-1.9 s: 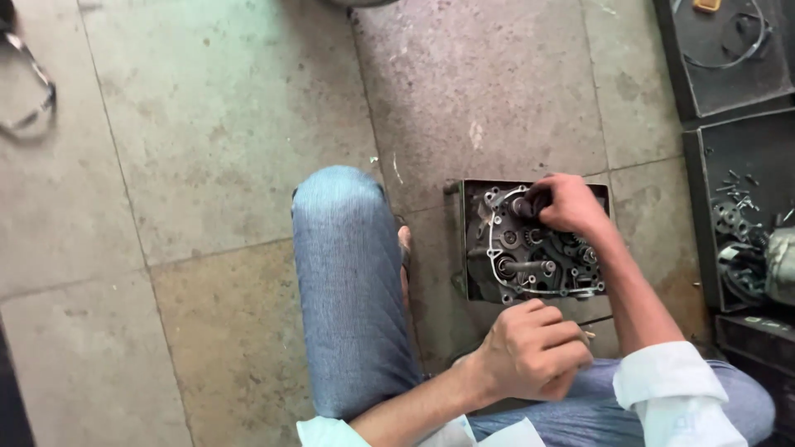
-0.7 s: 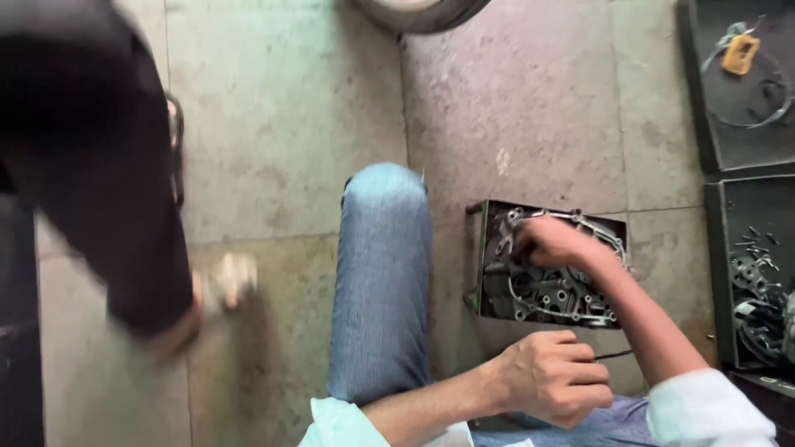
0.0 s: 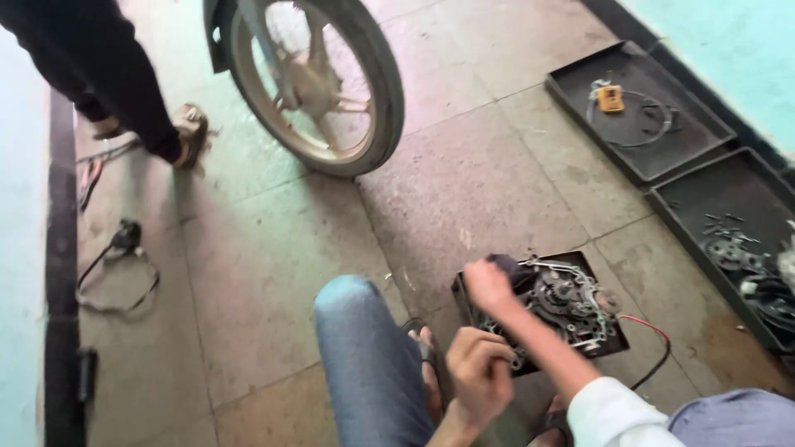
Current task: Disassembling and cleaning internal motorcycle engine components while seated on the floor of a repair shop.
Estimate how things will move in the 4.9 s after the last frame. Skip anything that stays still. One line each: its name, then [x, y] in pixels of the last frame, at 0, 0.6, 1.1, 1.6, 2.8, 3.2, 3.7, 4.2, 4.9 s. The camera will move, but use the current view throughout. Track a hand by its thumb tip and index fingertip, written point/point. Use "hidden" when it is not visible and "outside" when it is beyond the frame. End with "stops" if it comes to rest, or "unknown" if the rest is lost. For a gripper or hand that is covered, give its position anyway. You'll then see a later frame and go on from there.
black cleaning rag: [502, 268] [492, 335] [504, 264] [487, 298] [555, 325] [523, 330] [536, 345] [586, 326] [513, 261]
left hand: [498, 352]/[505, 355] [478, 322]/[472, 309] [502, 273]/[514, 260] [488, 312]/[495, 297] [502, 354]/[490, 332] [484, 340]/[468, 324] [491, 341]/[477, 329] [499, 341]/[482, 323] [499, 272]/[525, 255]
right hand: [477, 280]/[478, 282] [504, 377]/[504, 332] [534, 350]/[534, 329] [549, 341]/[548, 323] [564, 329]/[561, 307] [545, 349]/[529, 331] [556, 347]/[543, 332] [605, 331]/[595, 320] [559, 344]/[541, 326]

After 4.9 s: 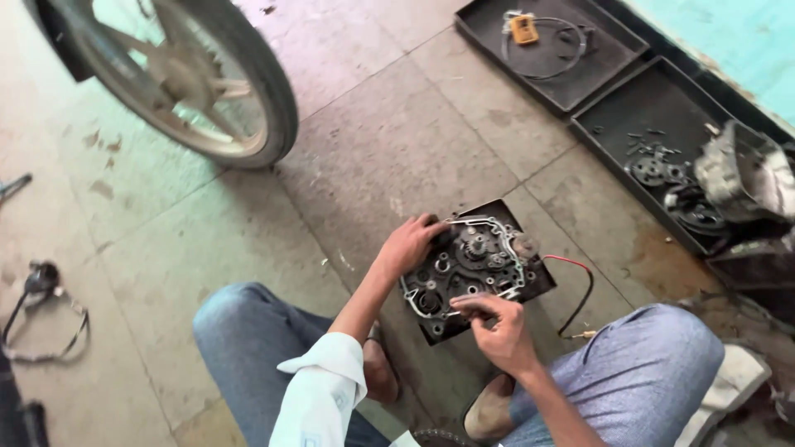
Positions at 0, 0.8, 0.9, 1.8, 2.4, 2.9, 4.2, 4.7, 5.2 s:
black cleaning rag: [439, 235] [451, 195] [470, 206] [537, 275] [461, 314] [387, 289] [331, 256] [325, 261] [326, 266]
left hand: [427, 249]/[449, 227] [443, 202]/[451, 193] [463, 204]/[467, 199] [531, 282]/[525, 268] [402, 254]/[396, 235] [383, 269]/[379, 257] [340, 256]/[340, 240] stops
right hand: [479, 316]/[459, 301] [516, 289]/[502, 275] [531, 282]/[519, 267] [530, 283]/[538, 243] [465, 334]/[449, 305] [409, 341]/[403, 272] unknown

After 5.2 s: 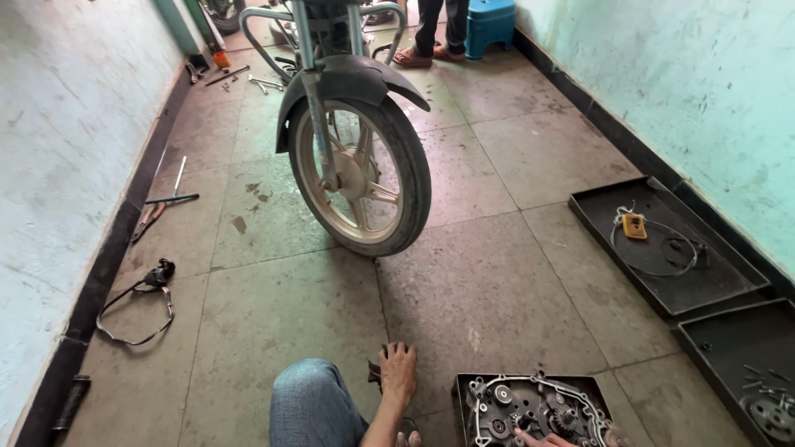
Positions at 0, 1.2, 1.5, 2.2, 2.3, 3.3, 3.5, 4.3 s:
black cleaning rag: [384, 370] [396, 378] [400, 371] stops
metal engine crankcase with shafts and gears: [537, 416] [537, 416] [537, 416] [533, 421] [529, 421] [501, 393] [508, 390] [501, 422]
left hand: [407, 368]/[411, 351] [458, 366]/[456, 345] [509, 400]/[506, 381] [483, 370]/[480, 374] [470, 362]/[470, 368] [467, 445]/outside [484, 445]/outside unknown
right hand: [546, 443]/[530, 427] outside outside/[564, 444] [528, 416]/outside [535, 415]/outside [564, 337]/[573, 371] [570, 334]/[577, 367] [553, 360]/[559, 389]

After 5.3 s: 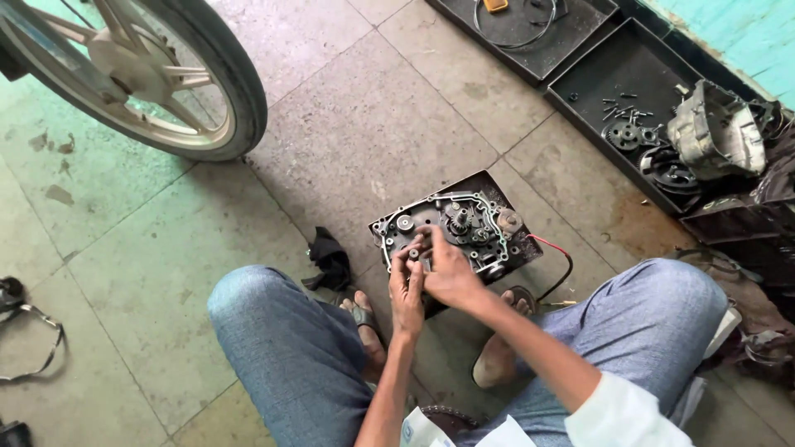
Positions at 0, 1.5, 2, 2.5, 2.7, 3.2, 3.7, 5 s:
metal engine crankcase with shafts and gears: [447, 240] [426, 256] [428, 256] [422, 252] [417, 247] [429, 251] [424, 251] [441, 230]
left hand: [418, 263]/[416, 246] [420, 247]/[415, 272] [417, 253]/[410, 277] [419, 259]/[411, 285] [418, 263]/[413, 283] [428, 259]/[422, 279] [442, 256]/[432, 279] [420, 262]/[409, 281]
right hand: [417, 263]/[424, 238] [438, 227]/[463, 232] [440, 224]/[460, 236] [438, 222]/[458, 235] [422, 220]/[437, 217] [413, 244]/[428, 258] [422, 233]/[432, 254] [418, 236]/[431, 252]

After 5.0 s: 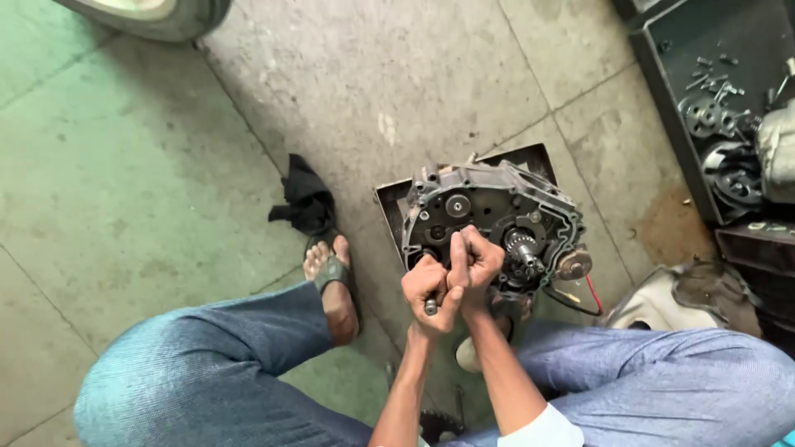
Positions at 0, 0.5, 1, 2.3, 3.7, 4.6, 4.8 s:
metal engine crankcase with shafts and gears: [489, 232] [496, 256] [501, 267] [496, 248] [494, 227] [491, 250] [487, 256]
left hand: [459, 283]/[434, 293] [458, 294]/[440, 298] [463, 285]/[441, 306] [463, 278]/[447, 302] [514, 314]/[486, 329] [517, 337]/[487, 346] [515, 336]/[485, 347]
right hand: [457, 234]/[470, 259] [572, 259]/[548, 257] [541, 264]/[546, 275] [519, 226]/[545, 210] [509, 222]/[540, 201] [506, 243]/[533, 218] [505, 241]/[528, 216]

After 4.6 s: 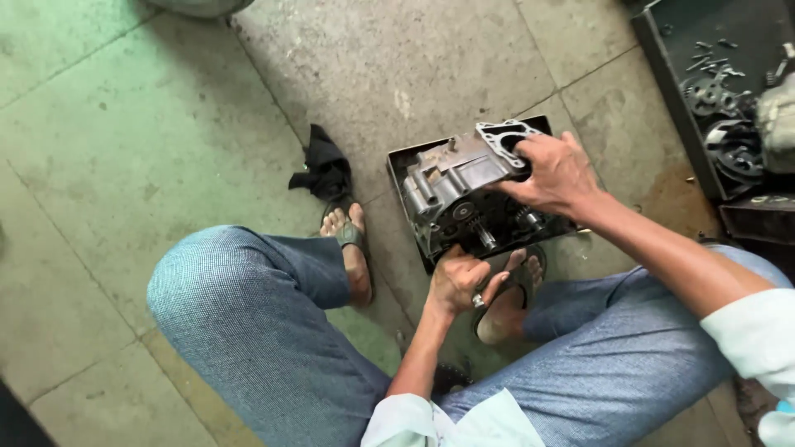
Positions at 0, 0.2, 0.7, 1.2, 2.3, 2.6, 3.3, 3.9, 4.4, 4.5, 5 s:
metal engine crankcase with shafts and gears: [482, 192] [479, 198] [475, 185] [491, 204] [484, 190] [476, 185] [494, 194] [492, 184] [484, 182] [482, 183] [478, 166]
left hand: [505, 272]/[478, 281] [504, 273]/[476, 283] [497, 268]/[470, 282] [492, 251]/[468, 269] [494, 270]/[471, 275] [496, 270]/[471, 269] [464, 286]/[478, 264] [394, 187]/[381, 200] [394, 180]/[429, 183] [394, 178]/[424, 181] [401, 176]/[400, 173]
right hand: [495, 185]/[519, 162] [494, 183]/[515, 161] [495, 178]/[520, 155] [487, 163]/[516, 143] [488, 190]/[527, 166] [483, 187]/[521, 162] [623, 122]/[621, 130] [578, 133]/[578, 125] [592, 125]/[581, 120] [606, 125]/[569, 133] [593, 140]/[544, 162]

